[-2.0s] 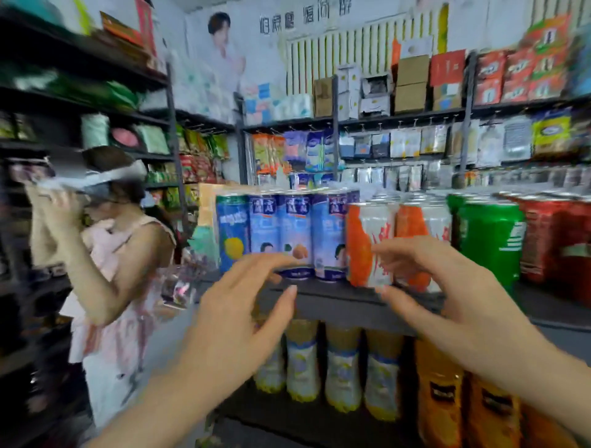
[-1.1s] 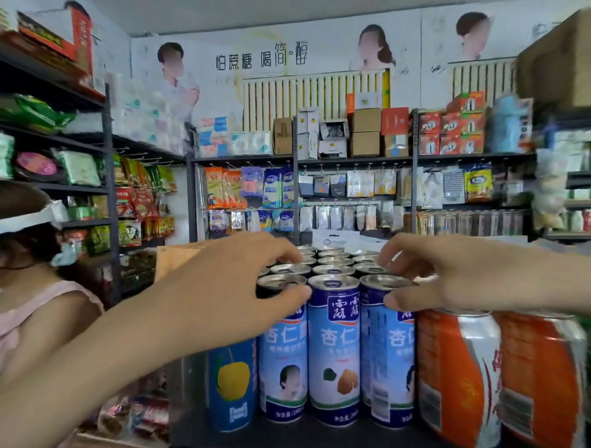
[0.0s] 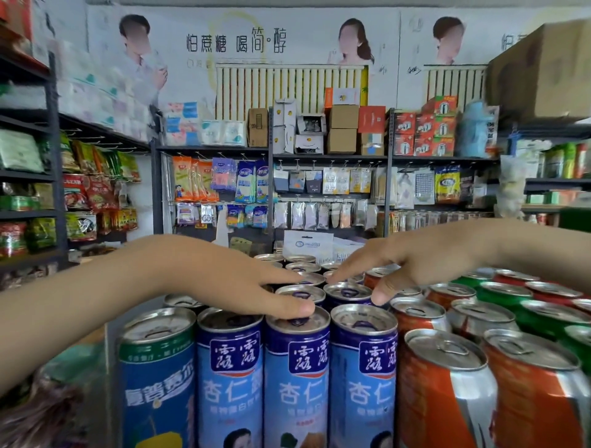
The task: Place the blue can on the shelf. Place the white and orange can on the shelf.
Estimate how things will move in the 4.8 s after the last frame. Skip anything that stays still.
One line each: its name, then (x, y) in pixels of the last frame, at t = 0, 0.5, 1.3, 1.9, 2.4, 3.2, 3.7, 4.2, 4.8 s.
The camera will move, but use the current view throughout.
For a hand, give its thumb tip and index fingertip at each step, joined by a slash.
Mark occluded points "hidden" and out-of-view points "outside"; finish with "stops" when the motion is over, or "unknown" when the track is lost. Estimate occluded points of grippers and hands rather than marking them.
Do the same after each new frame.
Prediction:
white and orange can: (448, 393) (448, 393) (448, 393) (410, 382) (364, 361) (256, 302) stops
white and orange can: (538, 393) (538, 393) (538, 393) (529, 423) (537, 436) stops
left hand: (311, 305)/(316, 282) (312, 299)/(319, 275) (416, 323)/(400, 300) (536, 412)/(374, 346) outside/(506, 316) outside/(588, 325) outside outside outside
right hand: (369, 302)/(324, 283) (373, 283)/(326, 266) (414, 281)/(375, 257) (527, 388)/(480, 330) outside/(563, 331) outside outside outside outside

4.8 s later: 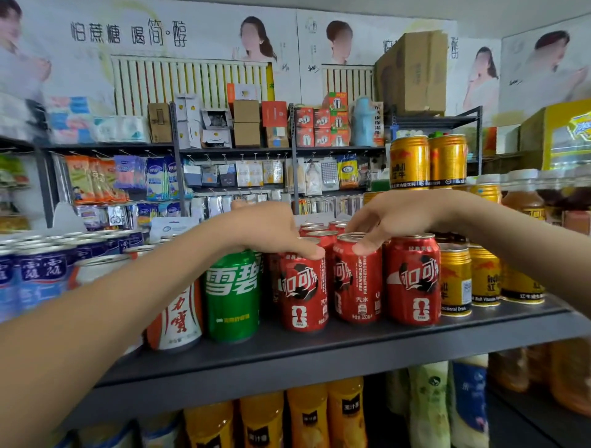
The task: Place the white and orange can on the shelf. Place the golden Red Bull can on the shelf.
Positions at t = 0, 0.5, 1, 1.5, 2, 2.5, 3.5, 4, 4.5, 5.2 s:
red Coca-Cola can: (303, 286) (285, 290) (286, 292) (287, 287) (288, 288) (293, 274) stops
red Coca-Cola can: (357, 277) (334, 281) (339, 285) stops
red Coca-Cola can: (413, 279) (413, 279) (414, 279) (397, 278) (382, 275) (403, 271) stops
left hand: (330, 250)/(296, 254) (311, 249)/(281, 246) (336, 260)/(325, 231) (307, 267)/(300, 232) (317, 264)/(299, 229) (494, 273)/(465, 241) (464, 275)/(422, 231) (465, 259)/(438, 239) (451, 255)/(433, 224) (463, 240)/(451, 221)
right hand: (347, 250)/(341, 239) (329, 251)/(315, 240) (407, 253)/(396, 231) (384, 259)/(372, 234) (379, 258)/(360, 221) (518, 247)/(506, 214) (512, 265)/(515, 236) (512, 266)/(516, 241) (525, 231)/(540, 196) (466, 206)/(478, 185)

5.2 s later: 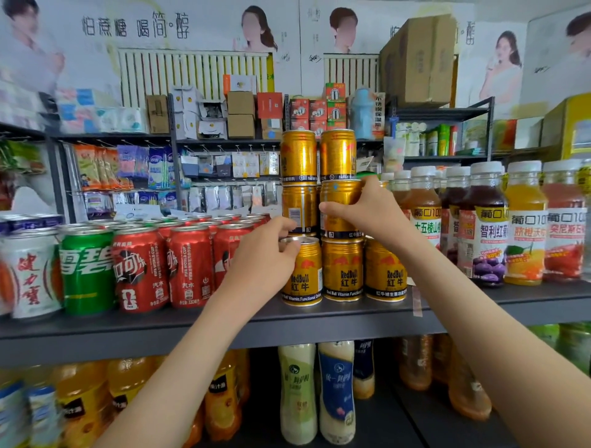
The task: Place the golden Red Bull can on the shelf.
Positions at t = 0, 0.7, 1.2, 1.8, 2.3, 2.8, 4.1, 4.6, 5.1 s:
golden Red Bull can: (298, 157) (299, 157) (298, 157) (297, 171) (294, 209) (298, 212) (302, 216) hidden hidden
golden Red Bull can: (338, 154) (338, 156) (338, 155) (403, 173) (390, 209) (386, 209) (388, 215) hidden hidden
left hand: (298, 234)/(298, 216) (303, 160)/(276, 147) (311, 160)/(298, 144) (315, 171)/(294, 125) (312, 212)/(298, 180) (319, 211)/(293, 181) (322, 330)/(311, 302) outside outside
right hand: (320, 201)/(350, 181) (340, 149)/(357, 133) (326, 152)/(333, 144) (392, 166)/(396, 151) (375, 201)/(382, 187) (371, 215)/(387, 182) (354, 319)/(355, 290) outside outside

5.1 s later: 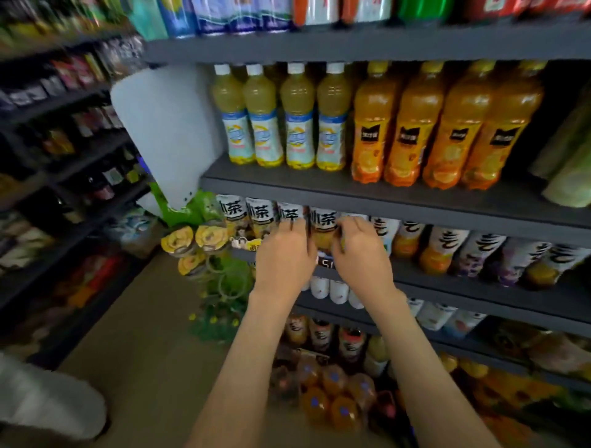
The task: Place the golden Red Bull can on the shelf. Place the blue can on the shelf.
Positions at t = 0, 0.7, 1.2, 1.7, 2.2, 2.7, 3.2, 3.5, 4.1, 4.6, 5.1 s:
blue pear juice can with green rim: (177, 17) (177, 17) (177, 17) outside outside outside outside outside outside outside outside
blue almond milk can: (212, 15) (212, 15) (212, 15) outside outside outside outside outside stops
left hand: (311, 229)/(301, 213) (247, 119)/(242, 122) outside outside outside outside outside outside outside outside outside
right hand: (338, 239)/(340, 222) (264, 150)/(258, 120) outside outside outside outside outside outside outside outside outside

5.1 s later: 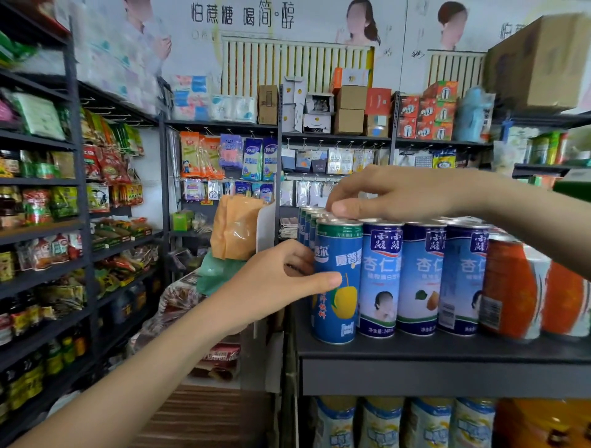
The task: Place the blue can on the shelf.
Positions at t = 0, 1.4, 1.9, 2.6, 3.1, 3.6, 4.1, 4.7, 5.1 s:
left hand: (347, 278)/(324, 264) (317, 195)/(310, 192) unknown
right hand: (332, 210)/(321, 216) (340, 209)/(309, 206) (331, 218)/(301, 212) (325, 215)/(296, 211) (324, 203)/(299, 202) (321, 211)/(298, 208) (391, 194)/(379, 195) (418, 245)/(408, 209) (428, 241)/(410, 211)

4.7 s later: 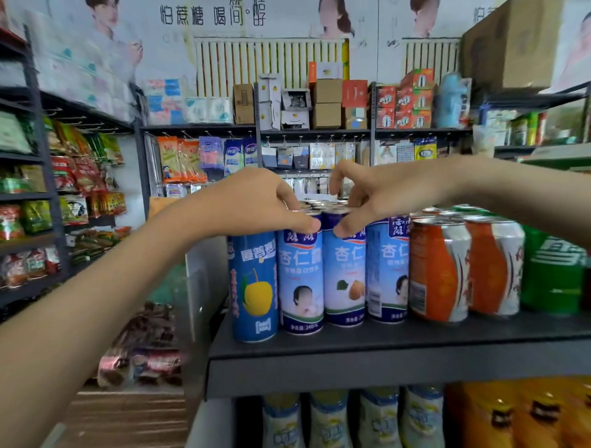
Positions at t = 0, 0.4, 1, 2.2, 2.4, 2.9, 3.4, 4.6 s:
blue almond milk can: (301, 272) (302, 275) (300, 274) (299, 259) stops
left hand: (325, 224)/(306, 220) (329, 226)/(304, 217) (326, 226)/(298, 207) (304, 214)/(306, 203) (299, 214)/(304, 200) (347, 206)/(345, 208) (340, 211)/(347, 211) (306, 205)/(296, 202)
right hand: (332, 234)/(330, 197) (337, 228)/(333, 199) (380, 225)/(374, 211) (386, 216)/(346, 209) (390, 215)/(347, 210) (365, 203)/(340, 205) (370, 214)/(335, 206) (339, 204)/(315, 204)

